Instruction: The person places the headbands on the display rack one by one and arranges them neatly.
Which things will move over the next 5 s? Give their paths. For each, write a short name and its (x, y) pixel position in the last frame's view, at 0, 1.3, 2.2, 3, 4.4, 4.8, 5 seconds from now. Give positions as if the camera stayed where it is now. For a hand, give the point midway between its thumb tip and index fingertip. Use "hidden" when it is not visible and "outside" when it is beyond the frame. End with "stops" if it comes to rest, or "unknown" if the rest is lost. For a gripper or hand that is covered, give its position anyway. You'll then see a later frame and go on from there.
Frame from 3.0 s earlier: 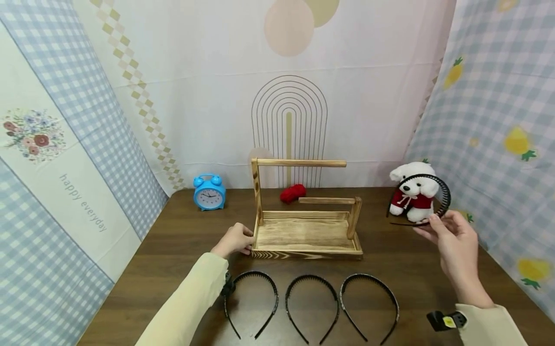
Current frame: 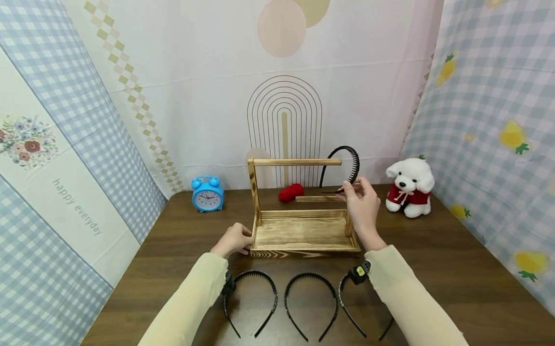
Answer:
black toothed headband: (341, 168) (323, 171) (310, 172) (301, 171) (284, 171) stops
right hand: (346, 182) (328, 184) (316, 186) (308, 187) (291, 187) (287, 187) (285, 188)

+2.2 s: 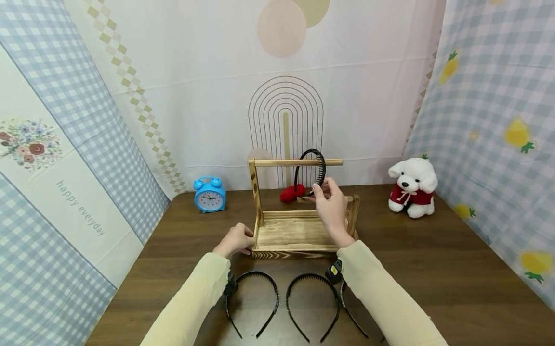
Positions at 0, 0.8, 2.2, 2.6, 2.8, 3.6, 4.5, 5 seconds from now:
black toothed headband: (310, 172) (301, 172) (285, 172) (282, 172) (281, 173) (272, 175) (265, 173) (265, 174)
right hand: (317, 186) (309, 187) (292, 187) (288, 188) (286, 188) (278, 190) (269, 191) (273, 200)

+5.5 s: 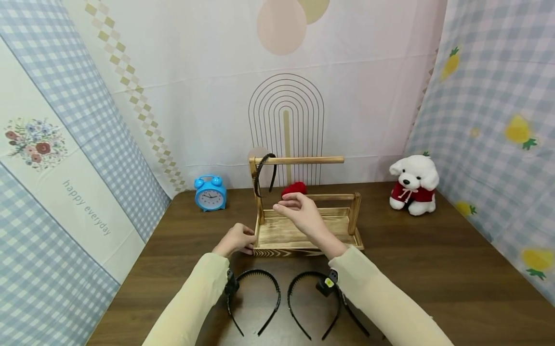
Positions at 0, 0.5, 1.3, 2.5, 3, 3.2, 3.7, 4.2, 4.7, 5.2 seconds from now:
right hand: (279, 201) (281, 210) (280, 232) (300, 247) (317, 251) (322, 252) (338, 253) (359, 253) (379, 261) (388, 283)

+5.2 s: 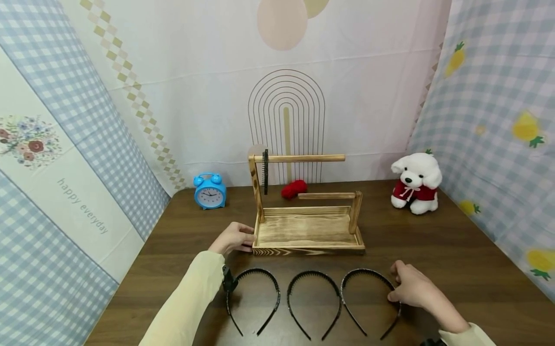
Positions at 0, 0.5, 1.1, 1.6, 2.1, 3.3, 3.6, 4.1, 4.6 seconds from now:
black headband with silver trim: (371, 301) (371, 293) (369, 285) (367, 273) (367, 235) (371, 196) (368, 190) (368, 184) (364, 181)
right hand: (389, 283) (393, 283) (392, 275) (390, 265) (391, 241) (390, 209) (388, 203) (387, 197) (382, 193)

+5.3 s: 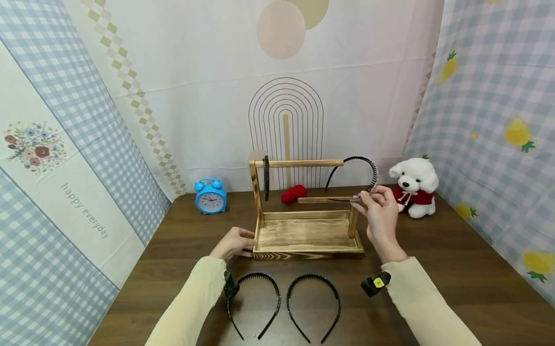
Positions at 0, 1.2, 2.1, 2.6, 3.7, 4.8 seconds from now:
black headband with silver trim: (352, 180) (333, 178) (320, 177) (314, 176) (301, 177) (292, 177)
right hand: (368, 191) (347, 190) (333, 189) (326, 187) (310, 188) (299, 187)

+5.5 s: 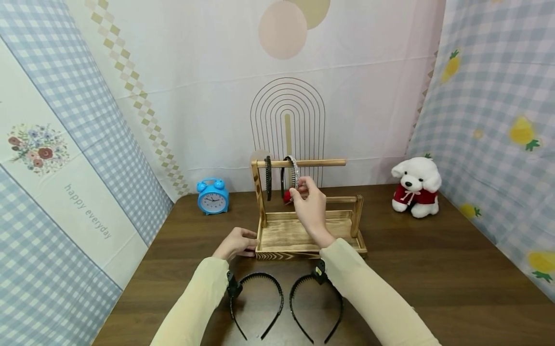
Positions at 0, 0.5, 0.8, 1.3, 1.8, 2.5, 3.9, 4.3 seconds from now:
right hand: (295, 186) (290, 184) (287, 186) (285, 188) (293, 195) (309, 212) (320, 237) (324, 248)

